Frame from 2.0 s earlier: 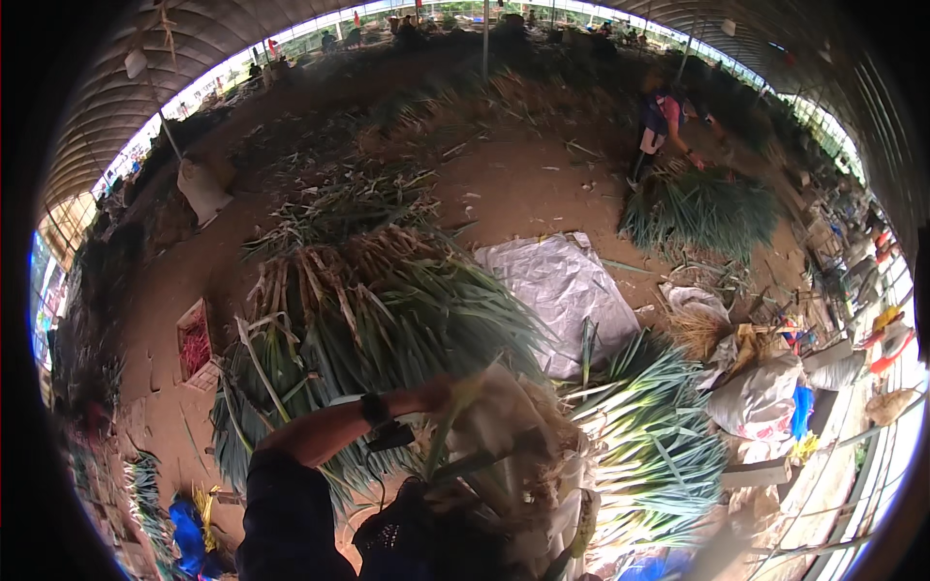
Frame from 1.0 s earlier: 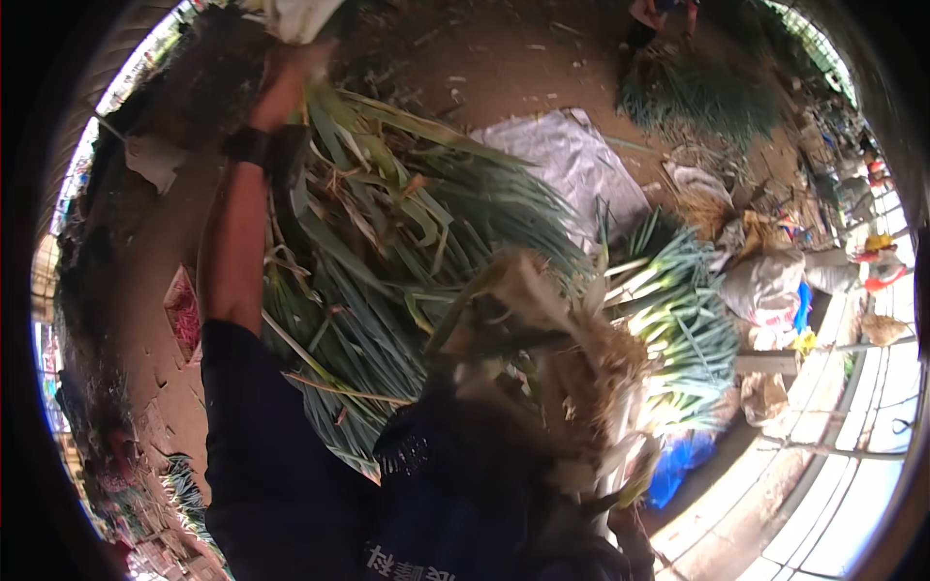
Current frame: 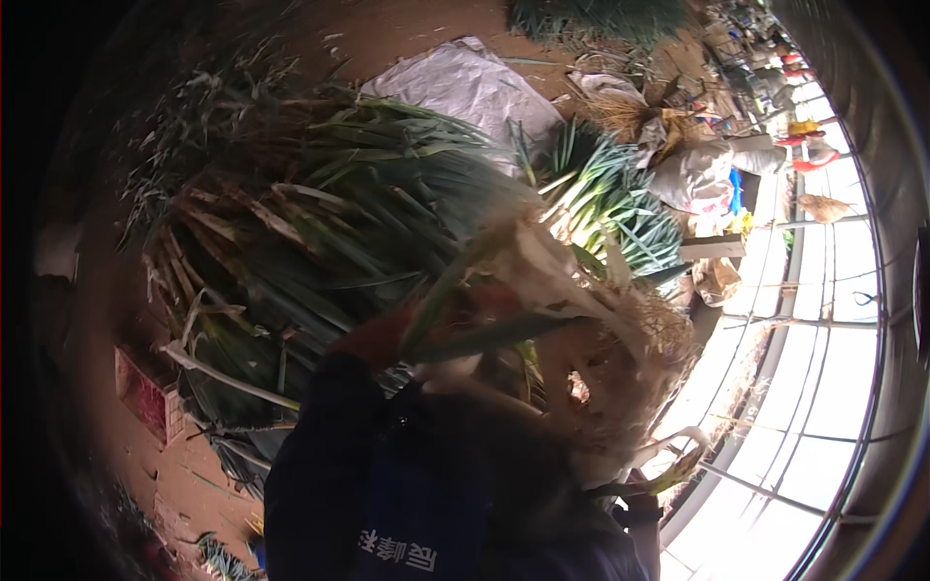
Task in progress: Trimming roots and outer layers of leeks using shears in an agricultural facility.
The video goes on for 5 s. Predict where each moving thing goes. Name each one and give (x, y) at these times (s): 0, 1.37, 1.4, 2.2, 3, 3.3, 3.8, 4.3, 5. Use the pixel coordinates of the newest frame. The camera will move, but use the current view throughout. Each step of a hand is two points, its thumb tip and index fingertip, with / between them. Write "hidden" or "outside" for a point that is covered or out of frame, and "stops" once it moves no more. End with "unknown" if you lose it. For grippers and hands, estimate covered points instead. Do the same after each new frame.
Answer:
bunch of leeks: (603, 392) (578, 361) (578, 362) (552, 361) (554, 339) (561, 342) (566, 360) (557, 355) (558, 363)
left hand: (534, 316)/(542, 299) (134, 97)/(140, 80) (151, 93)/(157, 76) (372, 175)/(389, 168) (346, 169)/(350, 124) (542, 356)/(552, 335) (532, 218)/(546, 209) (428, 103)/(451, 92) (420, 214)/(428, 196)
right hand: (588, 477)/(589, 452) (596, 467)/(592, 446) (598, 468)/(593, 447) (598, 459)/(592, 442) (611, 452)/(603, 432) (598, 464)/(598, 420) (587, 475)/(595, 433) (601, 458)/(606, 427) (600, 459)/(595, 440)

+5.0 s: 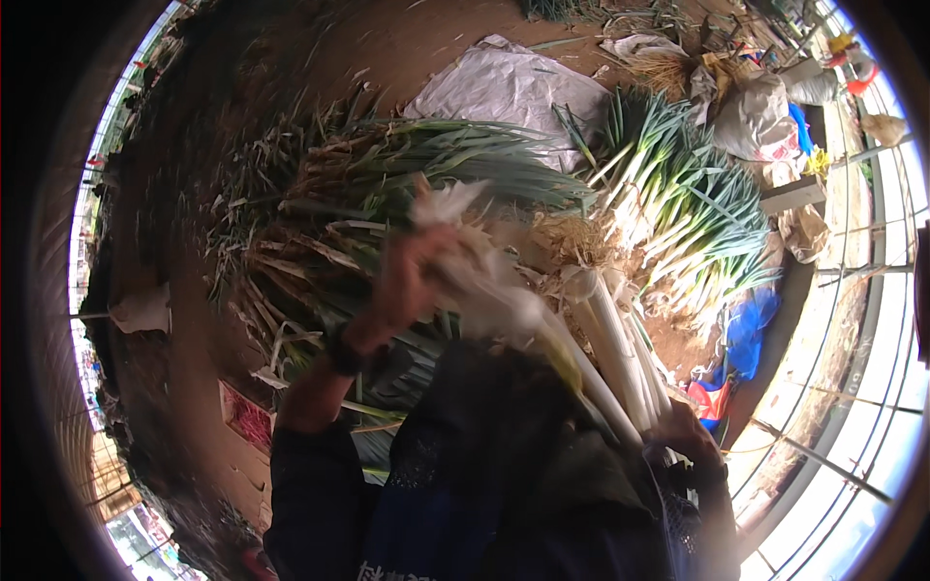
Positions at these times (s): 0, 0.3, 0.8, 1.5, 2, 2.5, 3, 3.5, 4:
bunch of leeks: (603, 356) (600, 357) (595, 355) (593, 367) (599, 375) (601, 374) (610, 363) (609, 368) (655, 354)
left hand: (421, 238)/(426, 220) (260, 191)/(250, 187) (152, 228)/(144, 211) (339, 191)/(345, 165) (504, 274)/(531, 255) (362, 113)/(369, 101) (473, 219)/(484, 182) (480, 183)/(482, 182) (499, 254)/(503, 239)
right hand: (651, 457)/(646, 436) (653, 454)/(653, 440) (661, 454)/(654, 428) (650, 465)/(641, 435) (656, 474)/(650, 456) (660, 456)/(651, 444) (667, 463)/(659, 448) (663, 464)/(658, 446) (670, 461)/(670, 450)

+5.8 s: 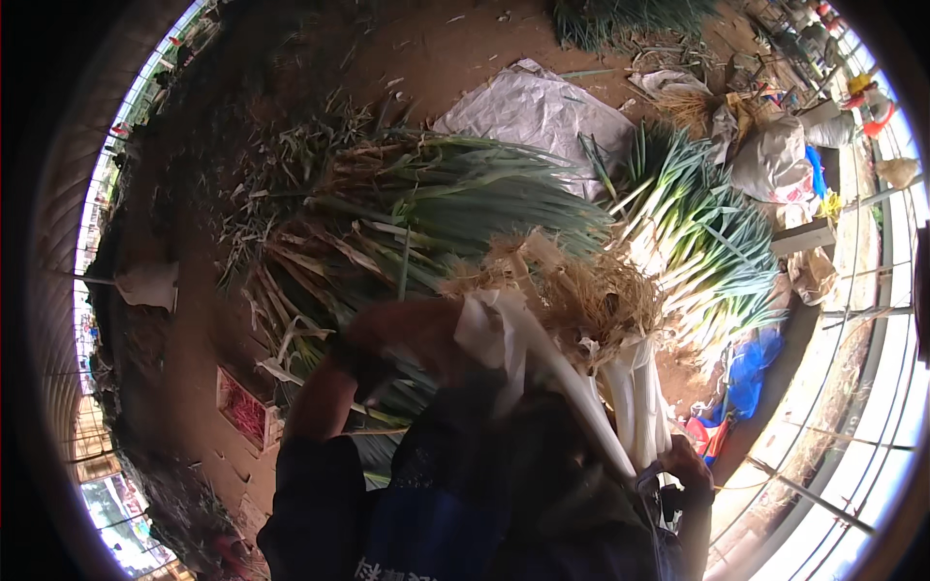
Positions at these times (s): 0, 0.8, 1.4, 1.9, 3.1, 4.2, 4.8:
bunch of leeks: (618, 399) (566, 409) (549, 415) (547, 409) (634, 408) (639, 381) (627, 381)
left hand: (465, 366)/(508, 334) (315, 177)/(297, 136) (560, 314)/(544, 301) (334, 42)/(331, 36) (380, 145)/(388, 133) (519, 199)/(518, 196) (498, 275)/(518, 261)
right hand: (659, 465)/(657, 453) (621, 458)/(633, 421) (612, 467)/(618, 425) (622, 464)/(621, 428) (674, 479)/(669, 469) (688, 464)/(684, 450) (681, 460)/(674, 445)

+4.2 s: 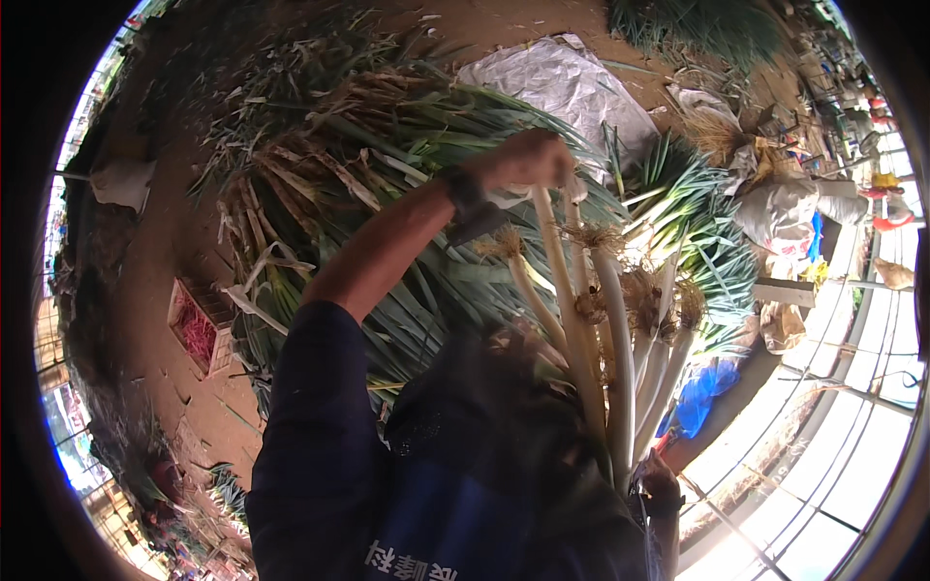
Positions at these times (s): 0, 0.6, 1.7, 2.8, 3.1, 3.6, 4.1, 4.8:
bunch of leeks: (618, 385) (610, 386) (601, 395) (534, 403) (566, 401) (569, 367) (689, 275) (692, 271)
left hand: (565, 179)/(564, 174) (534, 253)/(554, 242) (391, 187)/(399, 169) (620, 407)/(606, 402) (646, 401)/(624, 393) (674, 383)/(655, 365) (752, 272)/(746, 276) (519, 362)/(508, 355)
right hand: (645, 475)/(644, 461) (644, 471)/(641, 456) (632, 467)/(632, 457) (694, 414)/(677, 393) (718, 468)/(708, 467) (664, 399)/(649, 391) (796, 334)/(793, 307) (601, 451)/(601, 445)

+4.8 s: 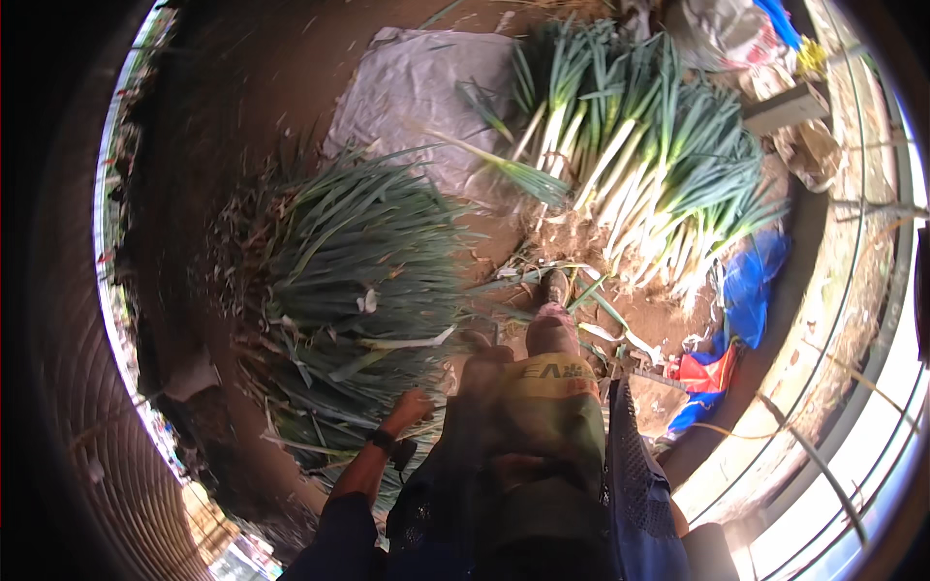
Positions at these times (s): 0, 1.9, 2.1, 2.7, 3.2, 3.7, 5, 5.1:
single peeled leek: (497, 161) (498, 177) (488, 205) (543, 210) (529, 166) (560, 158) hidden hidden
left hand: (434, 405)/(431, 398) (574, 305)/(549, 293) (574, 308)/(551, 295) (584, 304)/(563, 295) (584, 297)/(565, 290) (583, 289)/(562, 284) (435, 424)/(436, 420) (412, 417)/(411, 415)
right hand: (605, 428)/(609, 417) (540, 206)/(541, 183) (534, 227)/(533, 225) (601, 217)/(594, 215) (577, 121)/(569, 124) (581, 151)/(554, 134) (400, 364)/(383, 333) (392, 363)/(372, 325)

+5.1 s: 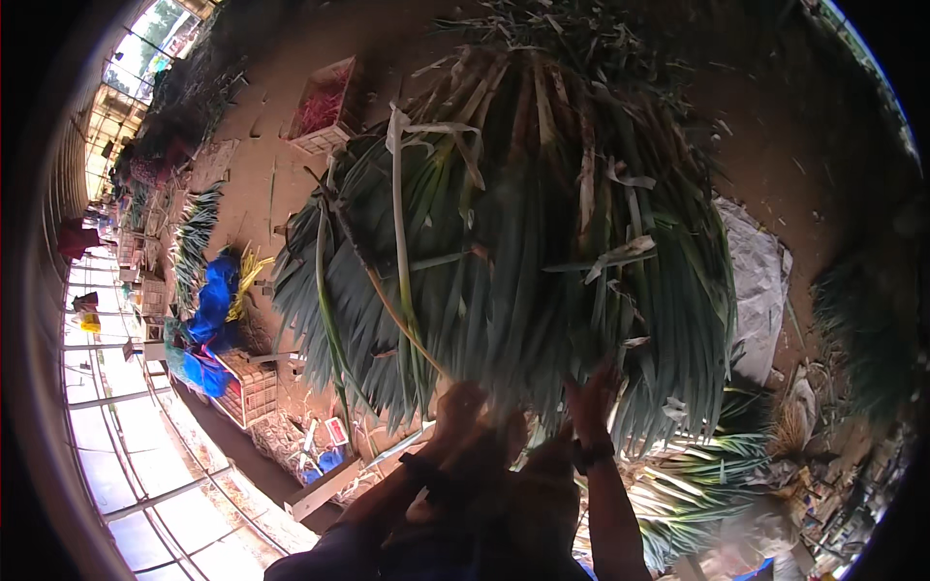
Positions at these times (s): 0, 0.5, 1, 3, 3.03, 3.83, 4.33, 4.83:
metal trimming tool with orange hose: (333, 206) (333, 206) (333, 206) (325, 200) (325, 196) (425, 320) (534, 317) (574, 315)
long pale leek with loose skin: (401, 254) (401, 254) (401, 254) (408, 260) (411, 260) (348, 246) stops
left hand: (485, 402)/(483, 394) (516, 359)/(485, 327) (530, 340)/(497, 325) (350, 240)/(330, 217) (350, 241)/(331, 214) (422, 364)/(415, 341) (511, 389)/(495, 346) (554, 384)/(542, 345)
right hand: (561, 376)/(610, 351) (601, 346)/(626, 328) (605, 334)/(613, 313) (417, 317)/(430, 301) (415, 313)/(429, 298) (448, 328)/(440, 325) (546, 328)/(559, 296) (649, 295)/(658, 253)

